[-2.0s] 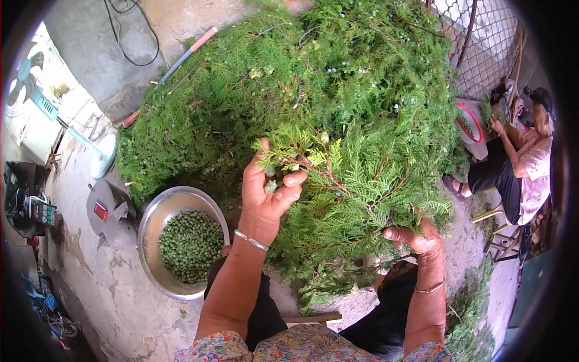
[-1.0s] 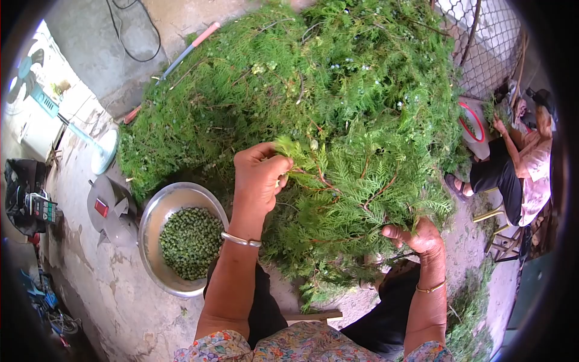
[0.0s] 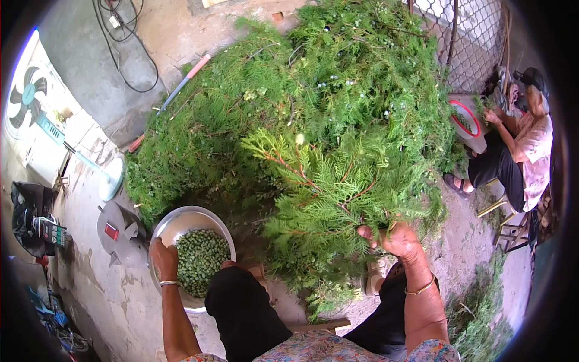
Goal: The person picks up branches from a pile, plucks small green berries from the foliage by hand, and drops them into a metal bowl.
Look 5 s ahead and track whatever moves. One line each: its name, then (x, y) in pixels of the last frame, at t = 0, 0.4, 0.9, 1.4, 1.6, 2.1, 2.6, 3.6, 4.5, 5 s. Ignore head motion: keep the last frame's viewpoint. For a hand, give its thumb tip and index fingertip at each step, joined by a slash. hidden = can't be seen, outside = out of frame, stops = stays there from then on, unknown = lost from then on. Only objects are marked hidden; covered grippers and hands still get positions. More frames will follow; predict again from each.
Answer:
green cypress branch: (330, 192) (330, 207) (341, 201) (337, 201) (339, 202) (341, 212) (341, 214) (338, 218) (342, 230) (346, 232)
left hand: (167, 247)/(163, 242) (262, 156)/(259, 149) (265, 167)/(277, 178) (281, 167)/(283, 177) (245, 162)/(248, 168) (294, 175)/(288, 170) (284, 179)/(283, 179) (288, 175)/(288, 171) (330, 208)/(329, 206) (336, 220)/(331, 214)
right hand: (373, 234)/(365, 231) (366, 231)/(357, 208) (382, 213)/(377, 189) (380, 213)/(376, 193) (383, 213)/(380, 192) (380, 218)/(375, 200) (382, 221)/(377, 202) (379, 224)/(374, 205) (371, 222)/(371, 215) (369, 226)/(365, 209)

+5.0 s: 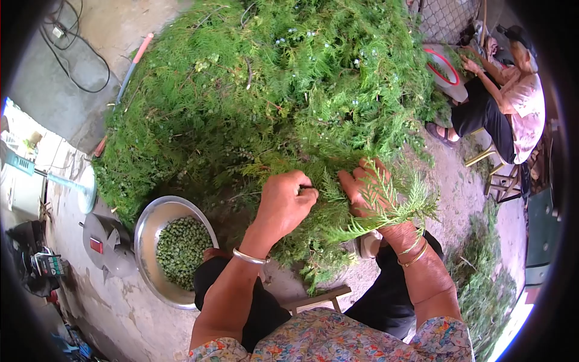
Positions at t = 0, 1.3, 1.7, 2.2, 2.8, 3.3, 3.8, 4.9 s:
green cypress branch: (327, 204) (341, 151) (342, 144) (337, 149) (335, 167) (364, 138) (334, 164) (374, 110)
handful of green berries: hidden (298, 173) (302, 175) (291, 175) (273, 174) (241, 170) hidden hidden
left hand: (313, 191)/(307, 184) (187, 180)/(187, 170) (171, 226)/(158, 215) (312, 171)/(312, 178) (268, 182)/(269, 190) (250, 175)/(255, 159) (295, 169)/(302, 174) (161, 218)/(154, 217)
right hand: (354, 193)/(347, 174) (379, 171)/(379, 157) (376, 178)/(384, 163) (379, 163)/(374, 148) (375, 171)/(369, 150) (390, 178)/(395, 156) (374, 175)/(372, 166) (394, 152)/(401, 158)

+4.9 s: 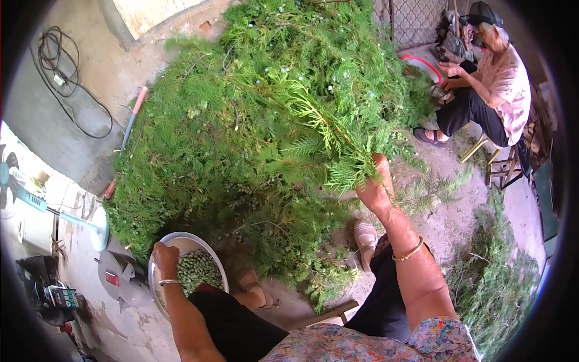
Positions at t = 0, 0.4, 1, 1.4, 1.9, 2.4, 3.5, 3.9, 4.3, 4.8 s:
green cypress branch: (330, 136) (294, 178) (270, 198) (277, 200) (283, 182) (285, 186) (284, 222) (287, 222) (290, 222) (298, 177)
left hand: (170, 250)/(164, 249) (251, 209)/(261, 184) (260, 208)/(255, 190) (258, 204)/(255, 193) (235, 195)/(230, 189) (264, 193)/(262, 194) (260, 215)/(255, 210) (261, 216)/(253, 214) (262, 218)/(257, 214) (201, 192)/(210, 187)
right hand: (355, 169)/(362, 173) (333, 185)/(321, 163) (301, 224)/(296, 181) (295, 208)/(303, 198) (323, 186)/(322, 174) (323, 196)/(312, 183) (314, 217)/(305, 206) (315, 219)/(309, 208) (317, 219)/(312, 209) (340, 185)/(333, 185)

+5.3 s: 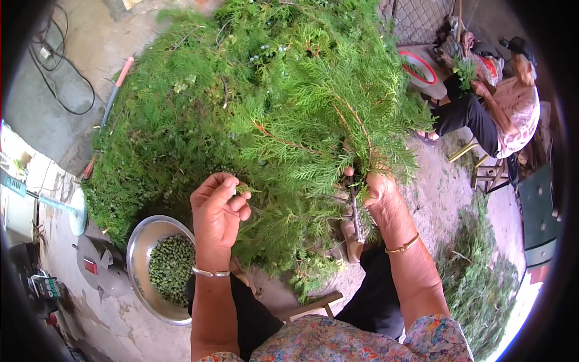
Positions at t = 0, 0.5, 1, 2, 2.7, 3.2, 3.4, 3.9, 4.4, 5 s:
green cypress branch: (339, 145) (330, 147) (329, 153) (297, 211) (329, 216) (303, 236) (307, 234) (297, 235) (289, 231) (287, 231)
handful of green berries: hidden hidden hidden (270, 179) (278, 180) (273, 183) (264, 183) (240, 181) (216, 180) (264, 183)
left hand: (226, 177)/(232, 181) (212, 183)/(216, 185) (259, 182)/(255, 174) (276, 188)/(273, 179) (285, 193)/(276, 182) (296, 198)/(271, 178) (296, 198)/(275, 176) (289, 192)/(268, 182) (208, 166)/(210, 164) (259, 176)/(257, 176)
right hand: (363, 142)/(355, 148) (376, 144)/(364, 143) (371, 153)/(355, 149) (295, 208)/(306, 163) (298, 185)/(292, 188) (295, 204)/(303, 207) (297, 206)/(304, 207) (298, 212)/(305, 210) stops

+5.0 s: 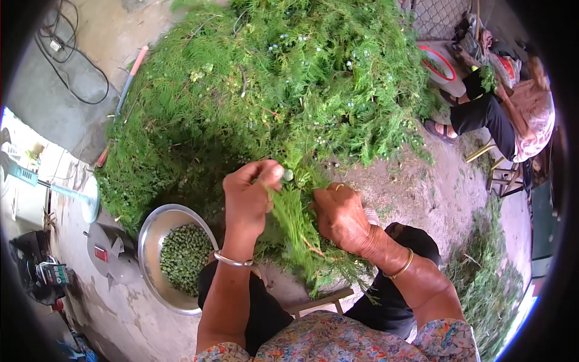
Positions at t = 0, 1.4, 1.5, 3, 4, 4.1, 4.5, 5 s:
green cypress branch: (306, 226) (298, 233) (298, 235) (331, 219) (357, 205) (357, 206) (352, 214) (359, 215)
handful of green berries: (284, 176) (229, 178) (243, 184) hidden hidden hidden hidden hidden
handful of green berries: hidden hidden hidden (321, 170) (306, 172) (305, 171) (295, 174) (288, 196)
single green berry: hidden hidden hidden hidden (389, 162) (390, 166) (379, 158) (386, 141)
left hand: (279, 167)/(277, 168) (211, 157)/(230, 158) (220, 161)/(243, 162) (148, 249)/(136, 243) (304, 182)/(290, 164) (305, 182)/(289, 161) (299, 177)/(293, 166) (287, 180)/(291, 174)
right hand: (321, 210)/(325, 205) (329, 214)/(330, 209) (328, 215)/(329, 210) (325, 183)/(322, 178) (310, 182)/(312, 185) (314, 189)/(309, 184) (302, 194)/(301, 196) (312, 198)/(316, 205)

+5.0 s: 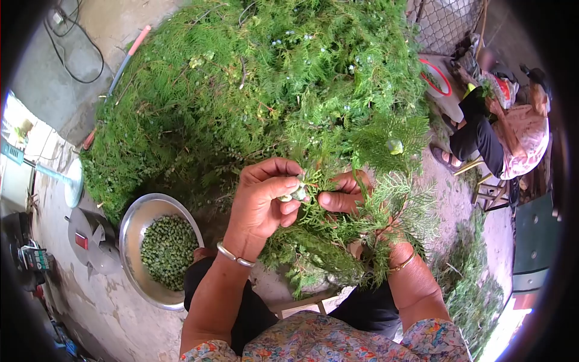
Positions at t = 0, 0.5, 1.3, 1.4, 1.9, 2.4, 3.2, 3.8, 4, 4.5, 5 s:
green cypress branch: (362, 217) (362, 216) (359, 212) (358, 216) (354, 211) (360, 214) (355, 204) (370, 206) (371, 217) (357, 216) (346, 205)
handful of green berries: (294, 193) (284, 185) (267, 171) (273, 171) (300, 173) (259, 169) (200, 163) hidden hidden hidden hidden
single green berry: (394, 147) (398, 149) (408, 164) (414, 176) (388, 163) (387, 161) (401, 159) (405, 154) (392, 161) (380, 168) (342, 130)
left hand: (295, 177)/(298, 171) (291, 166)/(291, 159) (280, 166)/(283, 158) (302, 181)/(304, 176) (306, 181)/(306, 178) (307, 169)/(303, 172) (192, 140)/(202, 136) (130, 236)/(115, 226) (136, 202)/(134, 196) (393, 178)/(389, 166) (354, 135)/(346, 134)
right hand: (317, 197)/(318, 204) (319, 189)/(321, 193) (331, 173)/(325, 174) (325, 172)/(320, 185) (323, 178)/(319, 198) (323, 182)/(320, 196) (342, 174)/(341, 176) (352, 179)/(343, 169) (392, 203)/(364, 191) (369, 169)/(345, 157) (351, 192)/(357, 186)

